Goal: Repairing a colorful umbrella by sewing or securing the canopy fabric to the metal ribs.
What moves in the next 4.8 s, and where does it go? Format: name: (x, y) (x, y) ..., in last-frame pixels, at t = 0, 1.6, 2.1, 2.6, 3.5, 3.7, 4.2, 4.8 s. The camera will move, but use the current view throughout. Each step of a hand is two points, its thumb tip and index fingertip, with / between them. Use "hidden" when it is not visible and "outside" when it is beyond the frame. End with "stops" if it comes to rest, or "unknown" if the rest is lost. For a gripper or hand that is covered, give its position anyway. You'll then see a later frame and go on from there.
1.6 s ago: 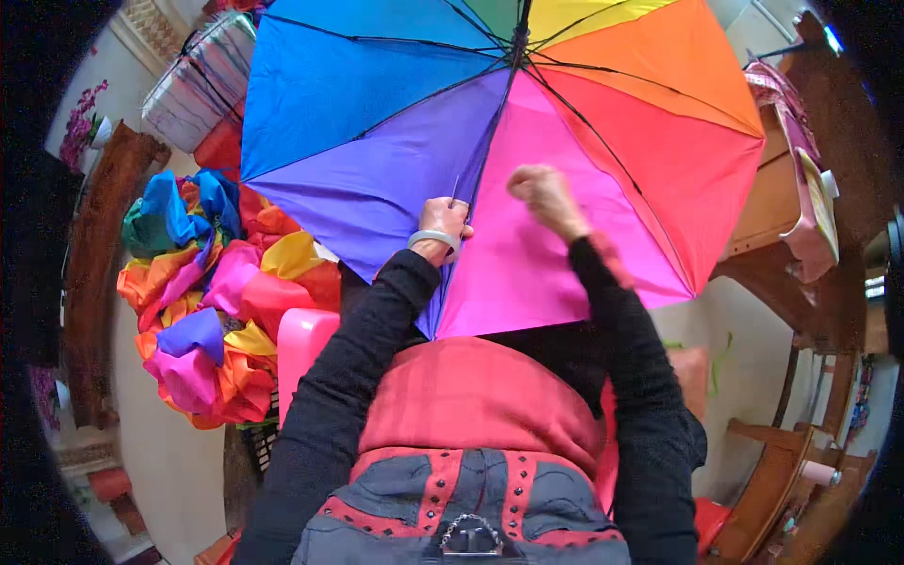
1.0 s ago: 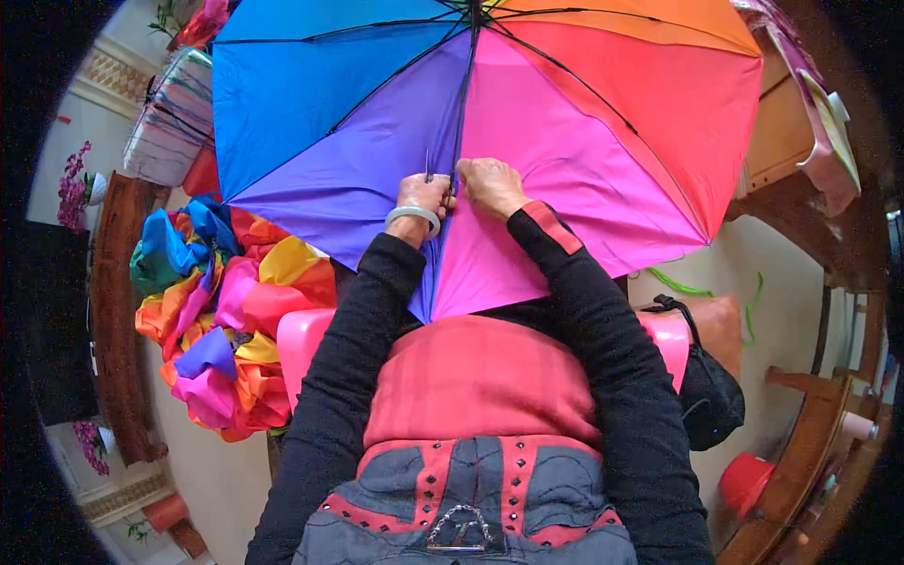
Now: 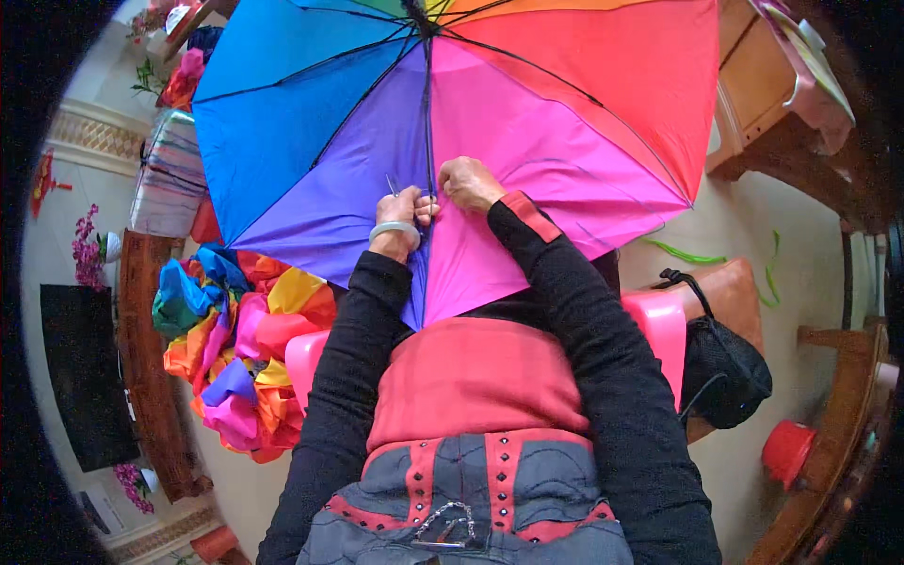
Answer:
small metal thread snips: (393, 191) (424, 180) (413, 184) (413, 185) (397, 193) (403, 190) stops
sewing needle with purple thread: (439, 191) outside (446, 167) (444, 183) (453, 195) (451, 196) (445, 177) (489, 120)
left hand: (416, 189)/(423, 196) (449, 202)/(444, 208) (434, 187)/(439, 196) (435, 187)/(438, 197) (418, 193)/(427, 197) (422, 190)/(429, 196) (432, 186)/(434, 191) (432, 184)/(438, 191)
right hand: (445, 185)/(444, 183) outside (454, 167)/(458, 170) (451, 184)/(456, 183) (460, 194)/(466, 177) (460, 193)/(464, 178) (453, 171)/(459, 169) (501, 126)/(507, 129)

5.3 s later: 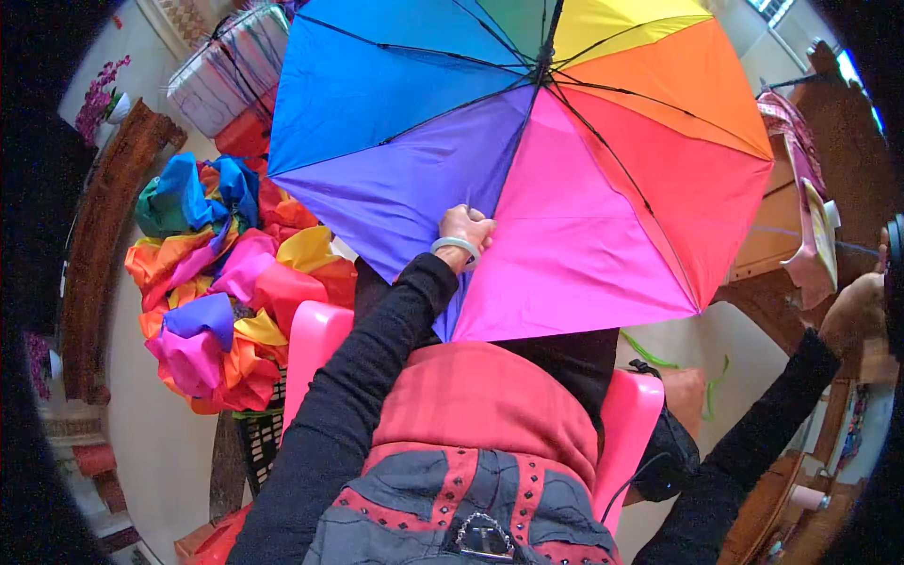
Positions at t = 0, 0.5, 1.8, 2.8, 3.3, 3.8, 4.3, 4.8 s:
small metal thread snips: (470, 203) (497, 218) hidden (468, 197) (477, 206) (486, 214) (448, 193) (463, 196)
sewing needle with purple thread: (876, 254) hidden (661, 161) (555, 202) (572, 182) (589, 147) (474, 197) (576, 144)
left hand: (491, 220)/(487, 223) (494, 215)/(492, 213) (480, 204)/(478, 209) (481, 210)/(475, 213) (476, 220)/(464, 217) (491, 213)/(487, 213) (461, 194)/(462, 194) (473, 196)/(472, 204)

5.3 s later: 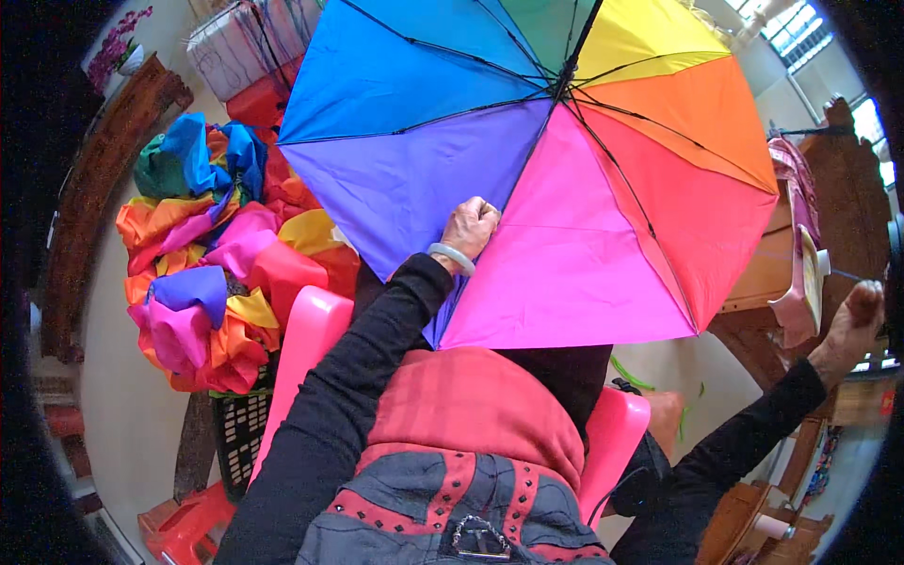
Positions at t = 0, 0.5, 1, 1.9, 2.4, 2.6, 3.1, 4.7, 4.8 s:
rainbow umbrella: (557, 99) (559, 100) (563, 96) (561, 99) (556, 100) (556, 99) (560, 99) (575, 106) (570, 107)
small metal thread snips: (482, 209) (509, 217) (493, 209) (500, 212) (493, 227) (490, 210) (497, 226) (477, 193) (462, 180)
sewing needle with purple thread: (862, 281) (845, 313) (734, 243) (511, 227) (508, 227) (508, 227) (506, 227) (887, 299) (866, 296)
left hand: (493, 211)/(488, 217) (505, 220)/(497, 217) (499, 211)/(492, 210) (494, 231)/(488, 219) (481, 233)/(475, 228) (480, 226)/(470, 223) (482, 228)/(476, 231) (457, 204)/(449, 197) (442, 189)/(435, 184)
right hand: (878, 300)/(881, 285) (857, 332)/(861, 320) (730, 259)/(739, 228) (513, 226)/(517, 227) (514, 226)/(512, 229) (513, 226)/(512, 228) (511, 225)/(511, 228) (878, 296)/(884, 284) unknown

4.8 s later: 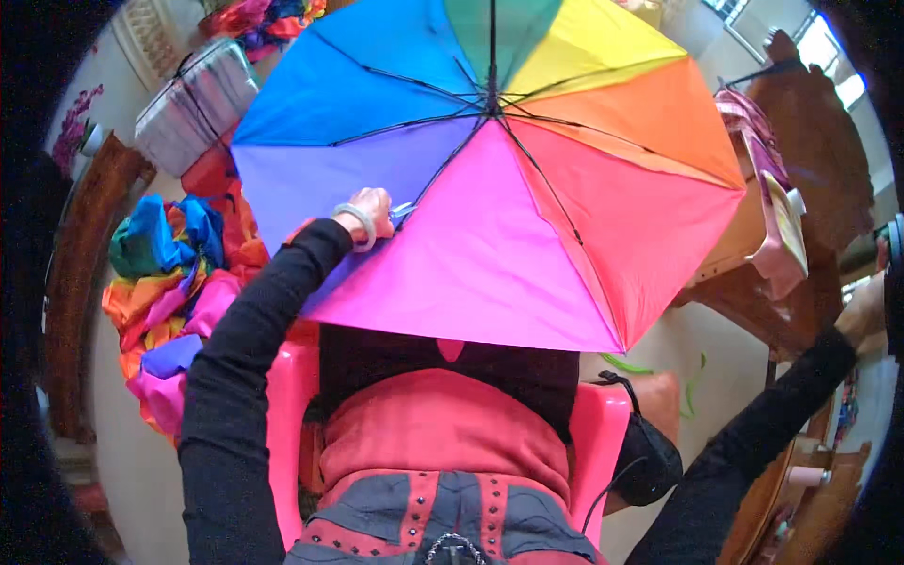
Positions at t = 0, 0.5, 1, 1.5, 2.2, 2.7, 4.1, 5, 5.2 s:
rainbow umbrella: (492, 116) (497, 123) (510, 127) (490, 113) (481, 112) stops
small metal thread snips: (401, 212) (370, 205) (481, 227) (437, 222) (452, 246) (450, 244) (421, 240) (406, 238) (399, 237)
sewing needle with purple thread: (844, 224) (631, 262) (569, 287) (560, 289) (532, 281) (860, 254) (444, 251) stops
left hand: (383, 225)/(377, 221) (352, 205)/(351, 201) (471, 234)/(454, 228) (424, 231)/(416, 230) (441, 257)/(434, 248) (437, 254)/(431, 248) (438, 251)/(438, 260) (425, 246)/(427, 253) (419, 245)/(420, 250)

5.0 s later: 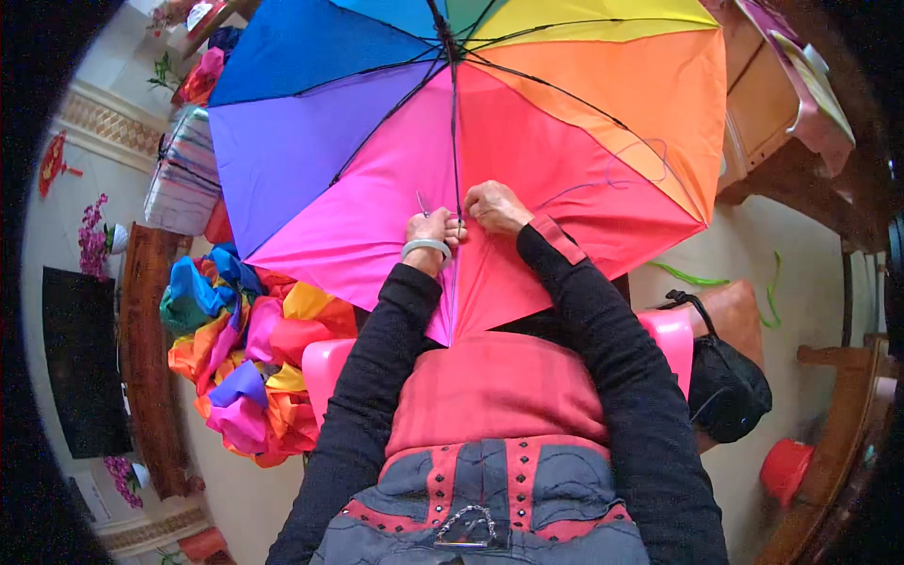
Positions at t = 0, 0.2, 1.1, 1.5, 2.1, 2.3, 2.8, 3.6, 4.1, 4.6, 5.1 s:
sewing needle with purple thread: (465, 209) (462, 209) (460, 205) (701, 57) (536, 146) (475, 192) (465, 209) (478, 212) (476, 218) (474, 209) (487, 209)
right hand: (474, 208)/(470, 208) (469, 212)/(464, 214) (467, 205)/(467, 205) (727, 38)/(725, 41) (559, 151)/(559, 148) (485, 187)/(490, 188) (476, 208)/(481, 210) (483, 208)/(489, 196) (487, 213)/(490, 201) (478, 198)/(484, 198) (490, 198)/(489, 202)

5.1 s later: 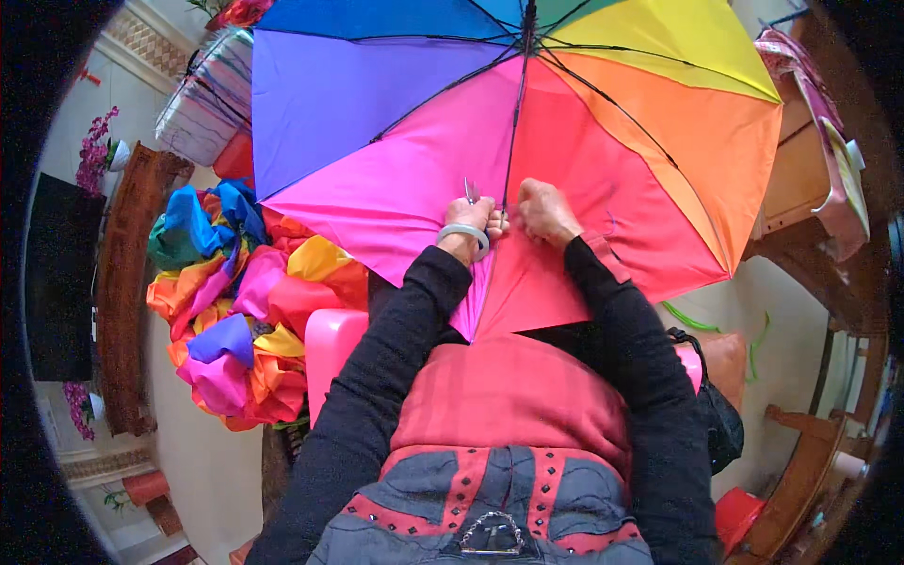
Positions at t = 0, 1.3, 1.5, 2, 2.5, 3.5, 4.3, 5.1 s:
rainbow umbrella: (527, 56) (512, 53) (503, 57) (509, 52) (507, 54) (509, 50) (529, 49) (520, 51)
small metal thread snips: (470, 194) (493, 193) (449, 178) (457, 181) (471, 182) (478, 179) (445, 170) (436, 176)
sewing needle with purple thread: (517, 209) (607, 131) (627, 114) (485, 188) (676, 114) (556, 156) (482, 191) (475, 192)
left hand: (491, 199)/(495, 206) (488, 194)/(487, 191) (475, 182)/(476, 185) (469, 178)/(470, 183) (473, 189)/(473, 197) (474, 191)/(467, 188) (461, 175)/(461, 179) (453, 180)/(453, 187)

